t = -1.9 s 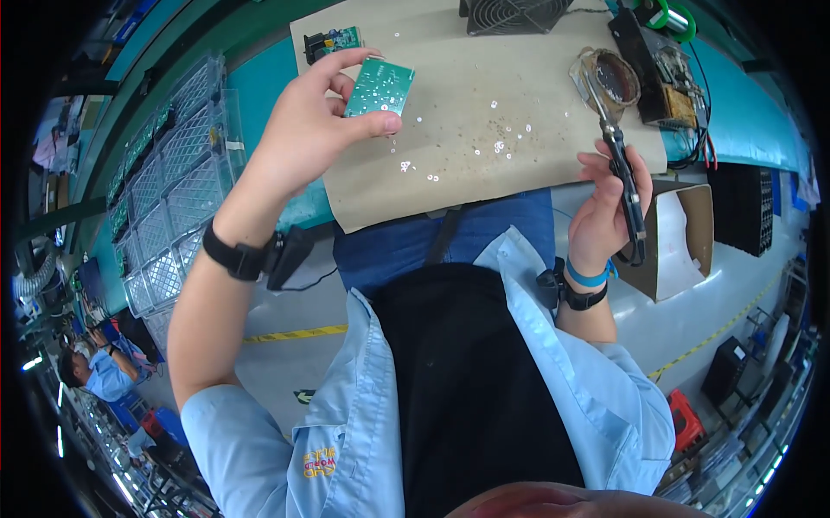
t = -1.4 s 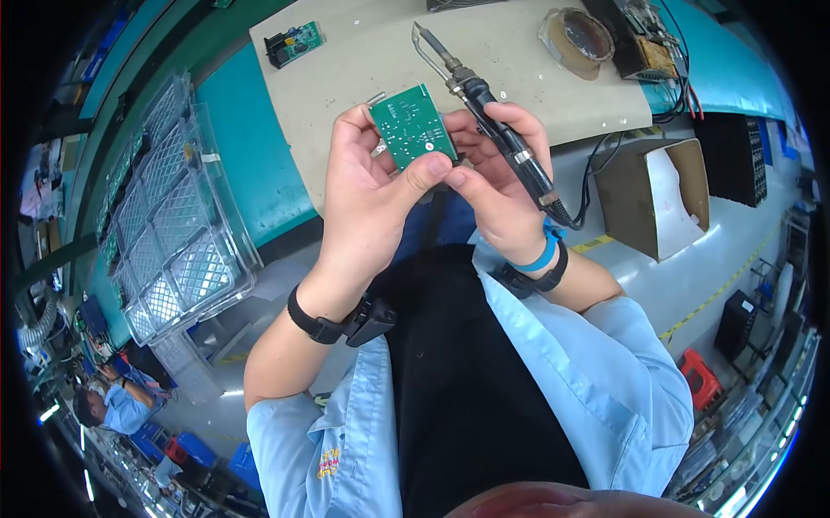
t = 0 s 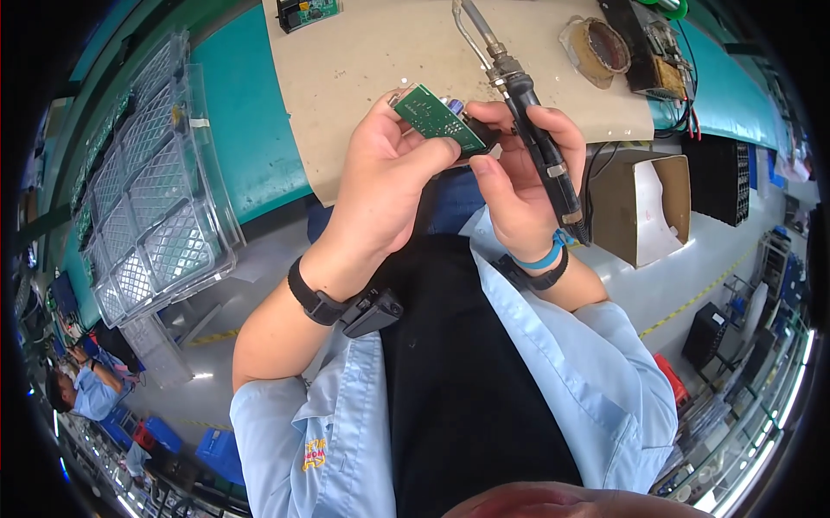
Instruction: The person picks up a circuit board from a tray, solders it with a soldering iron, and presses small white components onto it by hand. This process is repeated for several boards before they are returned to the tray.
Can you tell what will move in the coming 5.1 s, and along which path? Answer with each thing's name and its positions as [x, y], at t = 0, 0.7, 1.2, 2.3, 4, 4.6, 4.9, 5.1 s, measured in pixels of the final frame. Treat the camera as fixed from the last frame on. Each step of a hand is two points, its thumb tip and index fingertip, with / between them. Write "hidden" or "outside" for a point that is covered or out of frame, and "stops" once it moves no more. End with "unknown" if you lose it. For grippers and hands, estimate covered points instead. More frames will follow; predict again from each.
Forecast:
black-handled soldering iron: [524, 101] [552, 100] [567, 101] [588, 102] [605, 96] [504, 148] stops
green circuit board: [438, 122] [471, 111] [484, 100] [510, 87] [429, 91] [369, 70] stops
left hand: [450, 143]/[443, 101] [463, 144]/[469, 103] [452, 132]/[444, 85] [389, 115]/[391, 110] [418, 99]/[423, 72] [373, 85]/[355, 51] stops
right hand: [477, 163]/[534, 103] [510, 133]/[560, 85] [529, 124]/[572, 79] [550, 115]/[593, 81] [599, 125]/[611, 79] [485, 204]/[516, 146] [489, 192]/[520, 136] [490, 194]/[520, 137]

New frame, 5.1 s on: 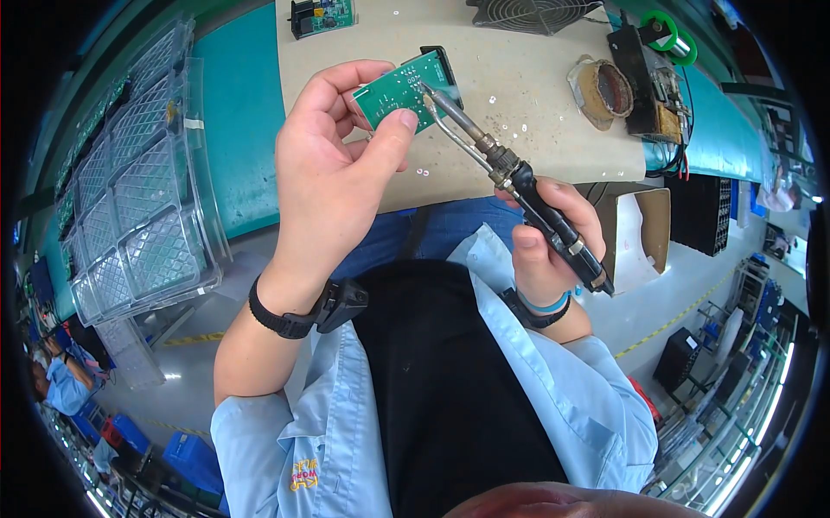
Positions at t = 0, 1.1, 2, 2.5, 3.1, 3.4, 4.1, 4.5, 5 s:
black-handled soldering iron: [525, 188] [644, 160] [606, 202] [630, 175] [653, 184] [638, 193] [619, 175] [620, 166] [625, 167]
green circuit board: [406, 93] [404, 52] [446, 54] outside outside outside hidden hidden hidden
green circuit board: [322, 17] [322, 17] [322, 17] [322, 17] [327, 12] [353, 29] [368, 85] [384, 108] [395, 116]
left hand: [410, 111]/[389, 68] [380, 64]/[390, 51] [423, 60]/[417, 22] outside [332, 16]/outside [360, 37]/outside [324, 77]/[428, 71] [352, 93]/[447, 82] [371, 94]/[456, 80]
right hand: [510, 238]/[542, 183] [638, 174]/[650, 157] [584, 277]/[629, 215] [618, 226]/[643, 178] [649, 229]/[663, 184] [630, 230]/[648, 188] [613, 210]/[632, 175] [612, 199]/[629, 164] [620, 200]/[636, 159]

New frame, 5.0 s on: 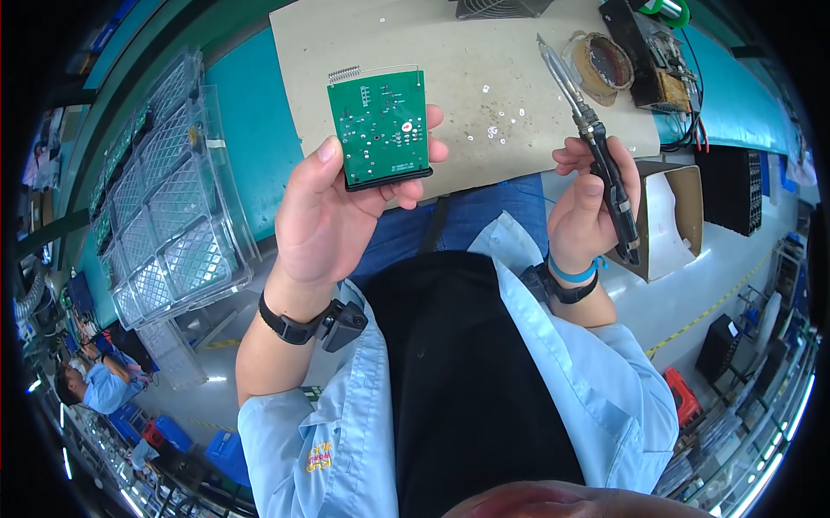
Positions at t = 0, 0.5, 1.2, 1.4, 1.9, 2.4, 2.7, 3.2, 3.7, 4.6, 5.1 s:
black-handled soldering iron: [598, 145] [561, 201] [536, 212] [535, 212] [524, 210] [529, 206] [567, 193] [619, 150] [558, 123] [576, 123] [543, 131]
green circuit board: [380, 128] [357, 112] [368, 125] [372, 125] [380, 128] [379, 127] [378, 123] [396, 126] [485, 150] [487, 159] [479, 186]
left hand: [323, 126]/[405, 95] [290, 105]/[376, 120] [287, 104]/[388, 125] [289, 103]/[386, 121] [300, 110]/[390, 137] [301, 113]/[386, 139] [296, 115]/[384, 136] [347, 122]/[414, 120] [476, 175]/[463, 118] [466, 160]/[441, 113] [448, 167]/[458, 161]
right hand: [592, 179]/[613, 135] [555, 251]/[590, 182] [540, 271]/[559, 201] [541, 273]/[558, 199] [524, 258]/[543, 199] [528, 261]/[548, 194] [576, 252]/[594, 186] [601, 152]/[618, 134] [492, 230]/[557, 134] [504, 210]/[581, 130] [489, 228]/[547, 141]

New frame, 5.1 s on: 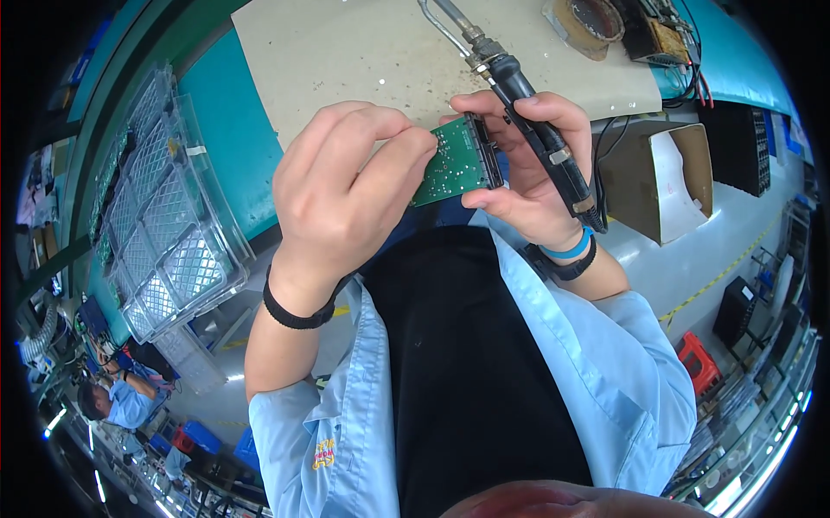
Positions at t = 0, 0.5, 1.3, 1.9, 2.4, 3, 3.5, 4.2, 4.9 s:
black-handled soldering iron: [514, 88] [531, 85] [535, 79] [531, 72] [562, 81] [589, 73] [545, 50] [541, 63] [569, 90]
green circuit board: [454, 161] [467, 156] [477, 146] [474, 140] [416, 131] [151, 1] [151, 1] hidden hidden
green circuit board: hidden hidden hidden hidden [98, 172] [98, 172] [104, 172] [99, 172] [155, 188]
left hand: [412, 145]/[418, 138] [362, 133]/[359, 124] [354, 139]/[352, 133] [354, 138]/[351, 117] [405, 179]/[380, 103] [185, 80]/[152, 66] [116, 174]/[99, 183] [108, 181]/[84, 164] [180, 236]/[115, 149]
right hand: [466, 207]/[520, 99] [488, 196]/[541, 95] [498, 181]/[545, 84] [500, 175]/[547, 80] [514, 193]/[568, 82] [558, 164]/[593, 74] [522, 94]/[553, 46] [530, 116]/[554, 64] [542, 135]/[581, 77]

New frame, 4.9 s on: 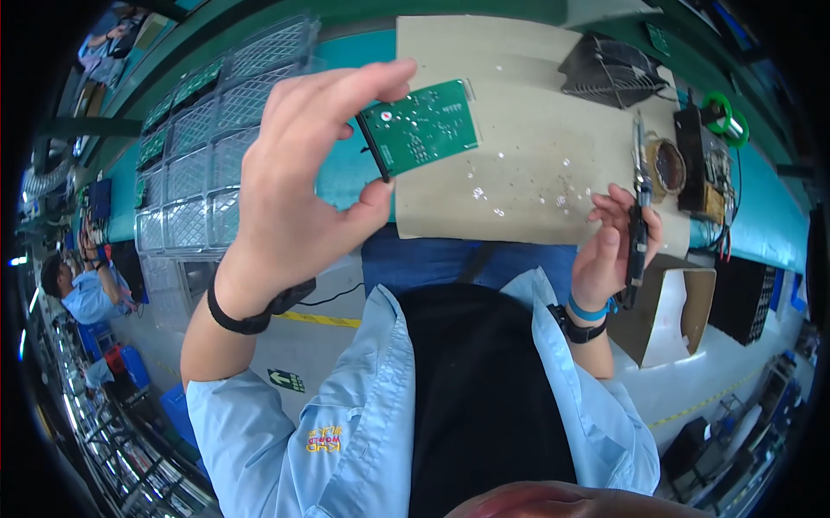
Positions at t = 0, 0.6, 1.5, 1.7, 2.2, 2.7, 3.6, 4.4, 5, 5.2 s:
black-handled soldering iron: [639, 210] [623, 178] [629, 199] [634, 197] [613, 235] [577, 239] [571, 237] stops
green circuit board: [420, 128] [572, 207] [566, 226] [558, 207] [526, 174] [517, 166] [506, 166] [498, 164] [495, 159] [496, 156]
left hand: [362, 172]/[397, 68] [529, 208]/[575, 169] [527, 218]/[547, 199] [534, 233]/[536, 194] [509, 193]/[507, 165] [501, 188]/[496, 159] [492, 191]/[487, 158] [492, 191]/[484, 161] [488, 187]/[480, 155] [489, 188]/[480, 153]
right hand: [615, 232]/[648, 204] [577, 217]/[630, 180] [573, 246]/[632, 208] [607, 226]/[646, 191] [606, 276]/[636, 238] [566, 277]/[592, 245] [560, 275]/[586, 243] [552, 272]/[576, 243] stops

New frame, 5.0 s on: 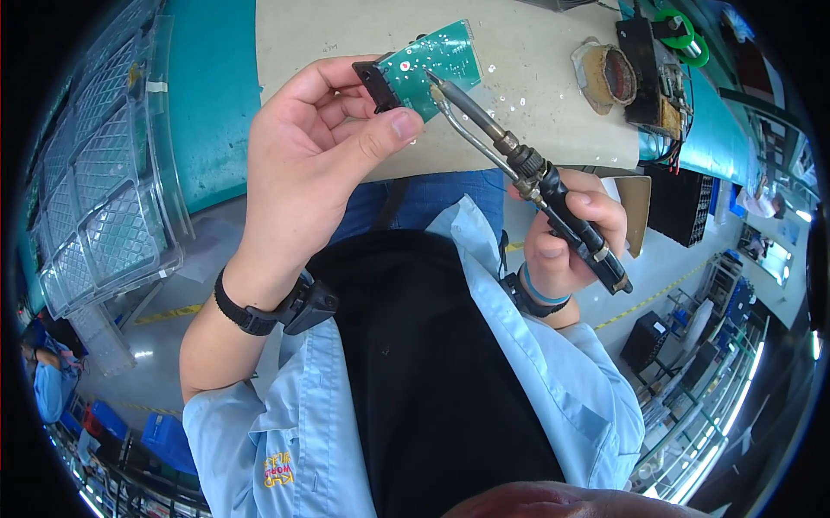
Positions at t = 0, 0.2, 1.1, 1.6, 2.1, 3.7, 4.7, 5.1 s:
black-handled soldering iron: [546, 184] [546, 184] [634, 146] [602, 111] [599, 113] [588, 121] [629, 124] [634, 113]
green circuit board: [424, 71] [426, 66] [489, 86] [513, 125] [501, 136] [491, 142] [556, 130] [560, 118]
left hand: [414, 120]/[394, 70] [415, 121]/[394, 66] [466, 133]/[446, 72] [494, 150]/[484, 108] [465, 144]/[474, 112] [453, 142]/[468, 123] [419, 97]/[423, 92] [394, 84]/[394, 72]
right hand: [531, 251]/[569, 192] [530, 249]/[566, 192] [622, 155]/[644, 130] [541, 138]/[609, 95] [527, 155]/[614, 121] [516, 170]/[600, 141] [560, 148]/[637, 137] [566, 137]/[644, 127]

